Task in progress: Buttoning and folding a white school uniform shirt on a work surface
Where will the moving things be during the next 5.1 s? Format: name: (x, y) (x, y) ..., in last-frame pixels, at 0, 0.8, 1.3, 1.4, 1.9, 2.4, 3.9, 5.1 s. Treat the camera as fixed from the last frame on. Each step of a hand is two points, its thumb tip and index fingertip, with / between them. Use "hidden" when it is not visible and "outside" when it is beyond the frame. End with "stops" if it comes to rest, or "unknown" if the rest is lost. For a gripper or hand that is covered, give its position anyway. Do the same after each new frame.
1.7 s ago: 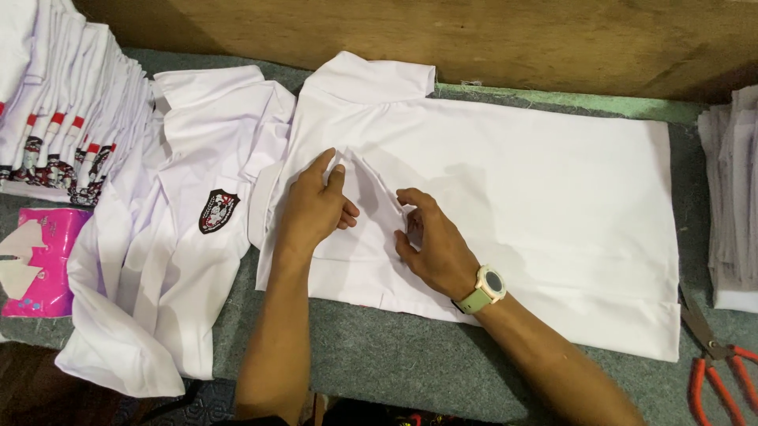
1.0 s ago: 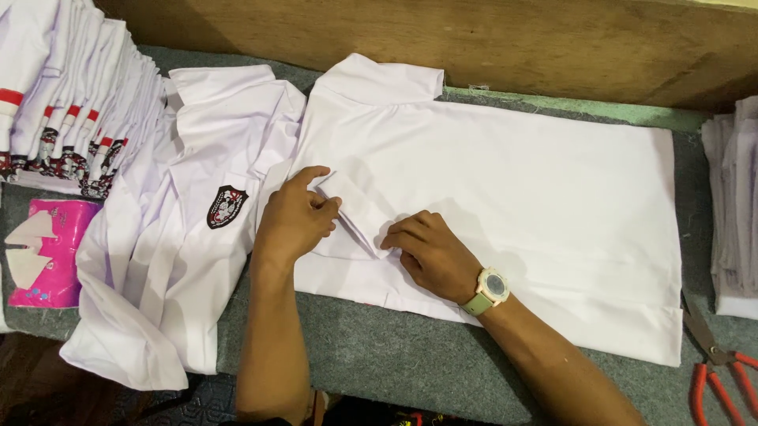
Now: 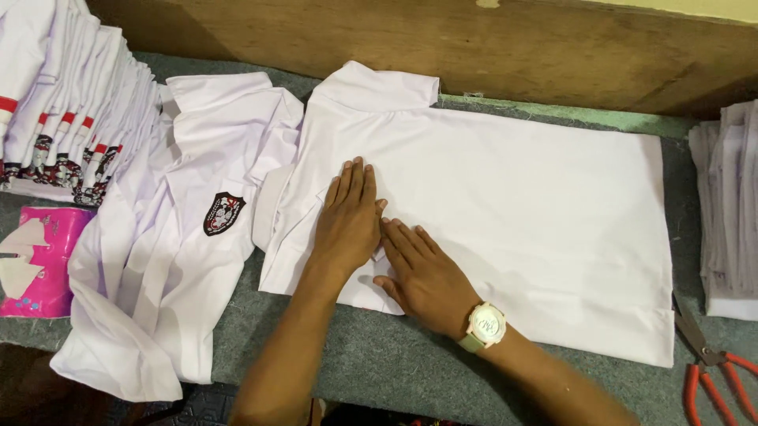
white short-sleeved uniform shirt: (471, 225) (475, 220) (475, 220) (475, 220) (475, 220) (465, 219) (465, 280) (469, 280)
red-handled scissors: (711, 357) (711, 357) (711, 357) (711, 357) (711, 357) outside outside outside
left hand: (382, 202)/(370, 171) (381, 202)/(363, 156) (375, 280)/(354, 227) (378, 281)/(353, 227) (313, 281)/(306, 249) (270, 293)/(258, 289) (253, 349)/(248, 340) (364, 101)/(335, 105)
right hand: (374, 278)/(381, 238) (399, 292)/(393, 249) (537, 279)/(568, 245) (563, 280)/(593, 249) (644, 311)/(655, 274) outside (674, 402)/(703, 407) (586, 199)/(584, 183)

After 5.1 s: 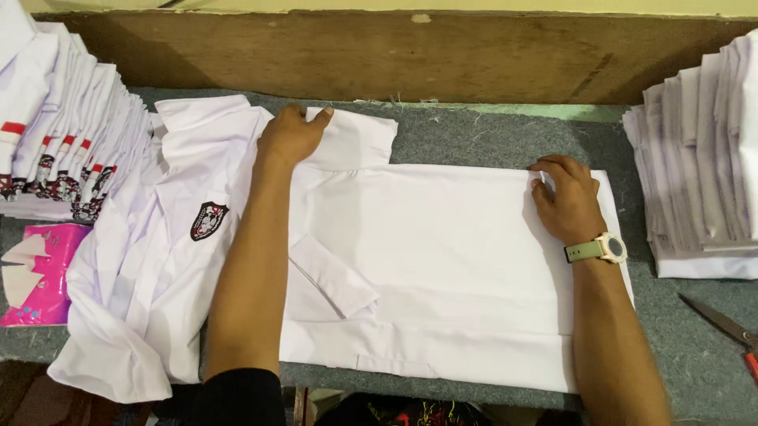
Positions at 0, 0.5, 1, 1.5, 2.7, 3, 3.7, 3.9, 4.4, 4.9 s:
white short-sleeved uniform shirt: (444, 272) (441, 272) (439, 287) (437, 291) stops
left hand: (329, 113)/(307, 120) (319, 107)/(334, 88) (296, 249)/(322, 244) (285, 272)/(319, 265) (287, 183)/(286, 193) (288, 209)/(292, 196) (289, 212)/(292, 173) (304, 282)/(334, 239) (339, 271)/(334, 214) (327, 242)/(290, 189)
right hand: (536, 185)/(532, 171) (569, 191)/(563, 178) (607, 234)/(600, 225) (619, 226)/(611, 220) (600, 229)/(593, 218) (615, 245)/(630, 216) (606, 239)/(625, 210) (519, 254)/(521, 221) (367, 249)/(367, 216) (422, 251)/(424, 213)

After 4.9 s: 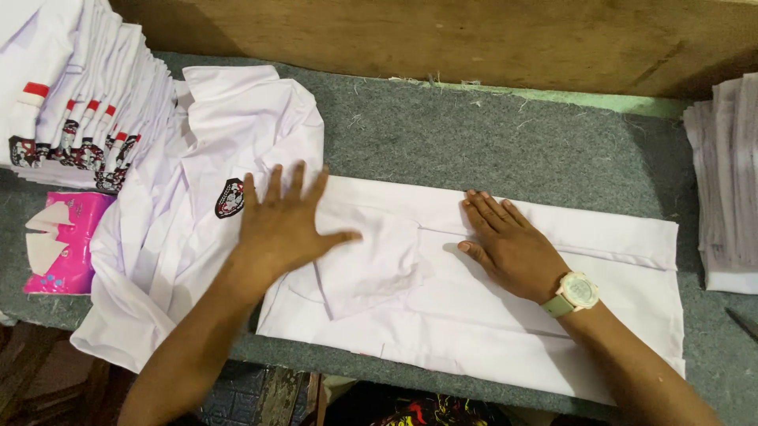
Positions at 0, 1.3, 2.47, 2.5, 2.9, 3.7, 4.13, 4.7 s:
left hand: (362, 231)/(323, 172) (304, 174)/(318, 160) (313, 193)/(301, 155) (312, 198)/(299, 157) (309, 207)/(300, 156) (365, 255)/(370, 224) (381, 175)/(368, 177) (375, 217)/(357, 185)
right hand: (459, 246)/(462, 206) (327, 168)/(330, 174) (318, 163)/(320, 163) (316, 162)/(318, 160) (301, 167)/(307, 167) (426, 232)/(415, 216) (424, 192)/(435, 189) (520, 176)/(542, 188)

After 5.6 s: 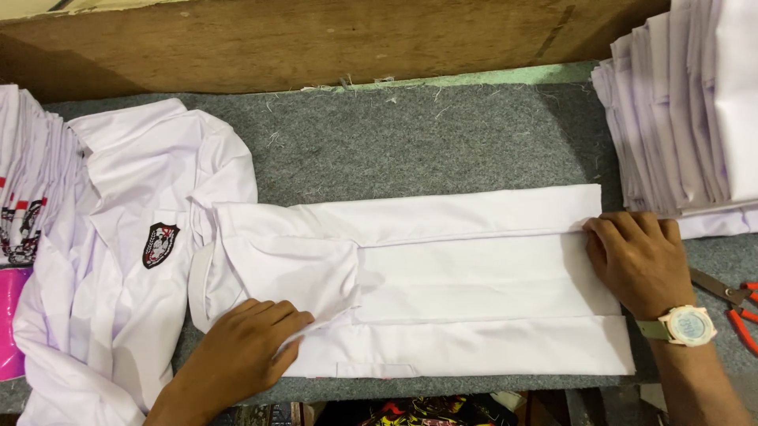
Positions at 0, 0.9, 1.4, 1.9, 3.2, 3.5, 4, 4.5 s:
left hand: (297, 343)/(311, 326) (244, 210)/(231, 178) (268, 351)/(294, 317) (261, 317)/(268, 299) (253, 252)/(246, 267) (253, 255)/(231, 237) (307, 259)/(284, 217) (287, 229)/(261, 194)
right hand: (590, 230)/(594, 224) (519, 200)/(536, 172) (370, 281)/(345, 282) (359, 274)/(355, 268) (346, 240)/(353, 248) (343, 243)/(344, 228) (313, 285)/(310, 235) (313, 281)/(313, 230)

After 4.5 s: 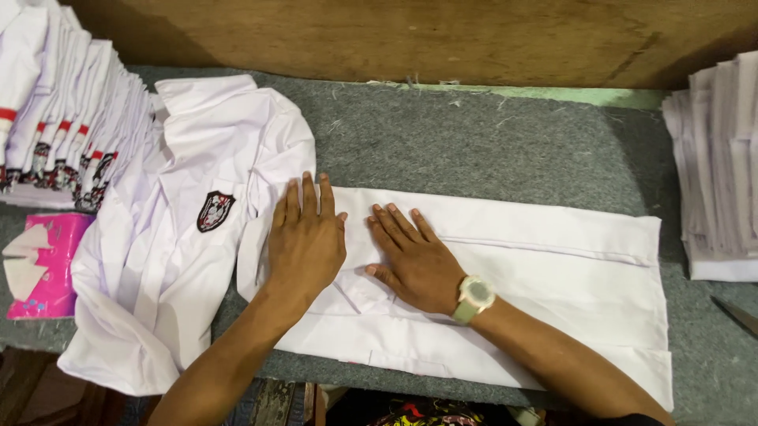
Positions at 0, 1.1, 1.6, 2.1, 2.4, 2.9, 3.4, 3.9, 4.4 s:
white short-sleeved uniform shirt: (462, 286) (462, 286) (457, 290) (486, 280) (517, 259) (504, 254) (507, 252) (495, 235) (462, 222)
left hand: (344, 215)/(324, 178) (340, 210)/(319, 165) (274, 252)/(249, 240) (285, 190)/(261, 168) (358, 111)/(346, 88) outside outside (567, 386)/(575, 383) (485, 330)/(493, 312)
right hand: (363, 270)/(367, 221) (634, 224)/(666, 187) (644, 234)/(666, 233) (729, 264)/(753, 271) outside (747, 289)/outside (750, 289)/outside (721, 243)/(747, 230) (608, 192)/(622, 185)

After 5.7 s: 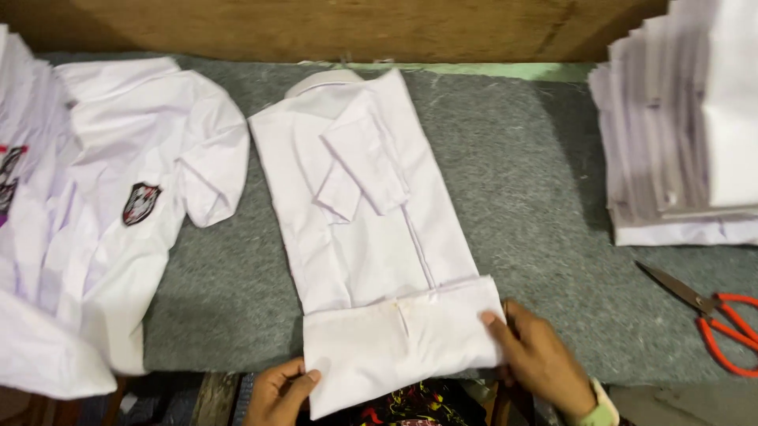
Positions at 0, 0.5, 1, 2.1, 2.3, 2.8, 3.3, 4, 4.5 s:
white short-sleeved uniform shirt: (373, 243) (369, 243) (362, 245) (371, 241) (367, 246) (365, 276) (350, 196) (349, 185) (348, 185)
left hand: (317, 373)/(330, 374) (316, 383)/(317, 394) (371, 347)/(364, 320) (318, 393)/(301, 388) (306, 400)/(306, 383) (273, 425)/(283, 406) (246, 155)/(256, 167) (258, 134)/(263, 148) (255, 138)/(246, 141)
right hand: (484, 315)/(492, 338) (474, 325)/(496, 322) (387, 343)/(385, 308) (471, 366)/(498, 314) (468, 372)/(479, 341) (483, 374)/(521, 363) (418, 146)/(422, 148) (413, 111)/(422, 111) (407, 108)/(422, 95)

